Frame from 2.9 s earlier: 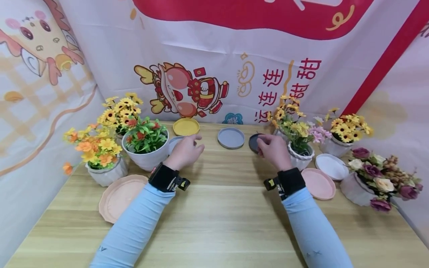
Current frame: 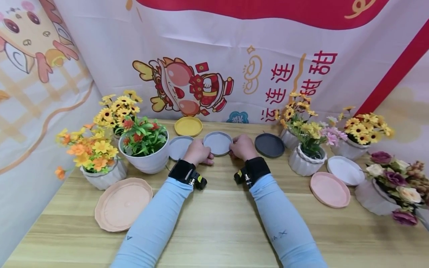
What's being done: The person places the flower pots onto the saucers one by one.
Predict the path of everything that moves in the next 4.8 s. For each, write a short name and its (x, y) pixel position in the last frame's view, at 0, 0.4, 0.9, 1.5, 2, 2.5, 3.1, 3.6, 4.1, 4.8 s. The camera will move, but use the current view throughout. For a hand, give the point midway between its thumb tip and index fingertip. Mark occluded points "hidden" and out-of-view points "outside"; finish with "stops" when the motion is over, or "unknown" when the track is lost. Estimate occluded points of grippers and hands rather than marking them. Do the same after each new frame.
white pot with pink and yellow flowers: (308, 155) (308, 155) (308, 155) (308, 155) (309, 155) (310, 155) (303, 141) (271, 127) (236, 124) (218, 133)
right hand: (228, 144) (228, 144) (257, 125) (334, 157) (318, 158) (318, 159) (315, 147) (282, 130) (246, 124) (227, 132)

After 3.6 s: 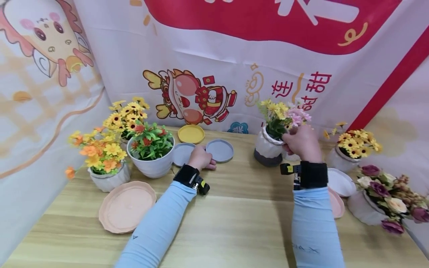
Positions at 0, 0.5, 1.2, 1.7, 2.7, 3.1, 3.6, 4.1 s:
gray-blue saucer: (220, 150) (218, 151) (220, 158) stops
white pot with pink and yellow flowers: (271, 137) (239, 133) (221, 141) stops
right hand: (282, 141) (247, 134) (229, 140) (227, 141) (226, 141) (228, 136) (266, 128) (286, 150)

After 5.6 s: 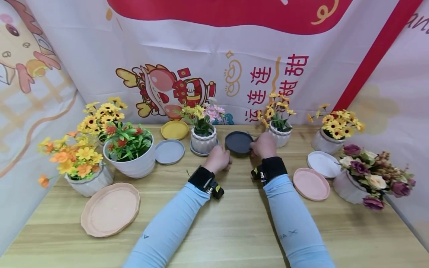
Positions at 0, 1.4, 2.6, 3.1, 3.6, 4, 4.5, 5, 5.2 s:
black saucer: (239, 143) (237, 146) (237, 145) (237, 146) (237, 146) (237, 149) (238, 152) stops
white pot with orange-yellow daisies: (279, 130) (279, 130) (275, 131) (268, 126) (252, 129) (244, 132) (239, 135) stops
right hand: (249, 147) (289, 127) (281, 130) (275, 123) (259, 124) (250, 127) (246, 128) stops

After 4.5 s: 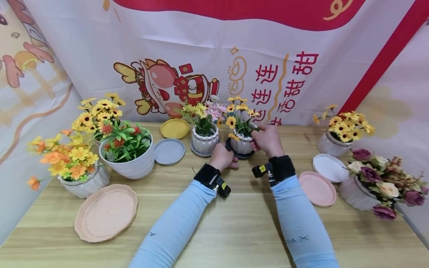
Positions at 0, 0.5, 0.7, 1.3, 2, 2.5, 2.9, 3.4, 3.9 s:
small pink saucer: (317, 188) (317, 188) (317, 188) (317, 188) (317, 188) (328, 199) (325, 202) (315, 190) (299, 151)
left hand: (231, 148) (229, 149) (230, 149) (230, 147) (228, 155) (246, 166) (252, 173) (253, 172) (252, 157)
right hand: (250, 129) (247, 132) (249, 132) (278, 139) (327, 189) (328, 201) (328, 204) (319, 186) (302, 153)

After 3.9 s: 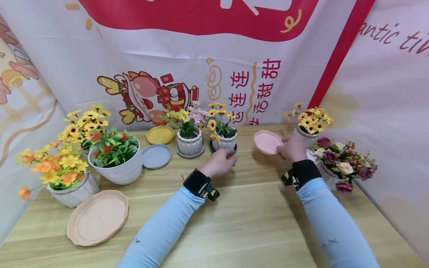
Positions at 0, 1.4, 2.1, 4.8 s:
small pink saucer: (269, 142) (257, 146) stops
white pot with purple and cream roses: (337, 167) (337, 167) (337, 167) (291, 130)
left hand: (233, 154) (243, 147) stops
right hand: (276, 147) (269, 145) (366, 137) (302, 132)

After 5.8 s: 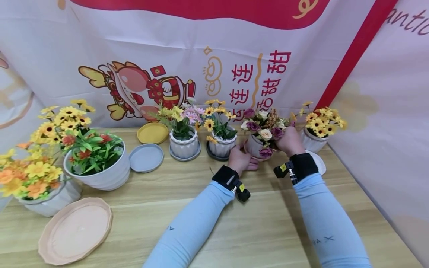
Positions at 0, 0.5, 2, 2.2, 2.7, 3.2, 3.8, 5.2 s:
gray-blue saucer: (146, 158) (146, 158) (146, 158) (146, 158) (146, 158) (143, 158) (147, 164) (201, 182)
left hand: (244, 149) (244, 149) (175, 166) (152, 167) (93, 176) (85, 188) (116, 189) (179, 176)
right hand: (273, 139) (271, 137) (256, 147) (224, 156) (170, 163) (152, 162) (158, 167) (211, 176)

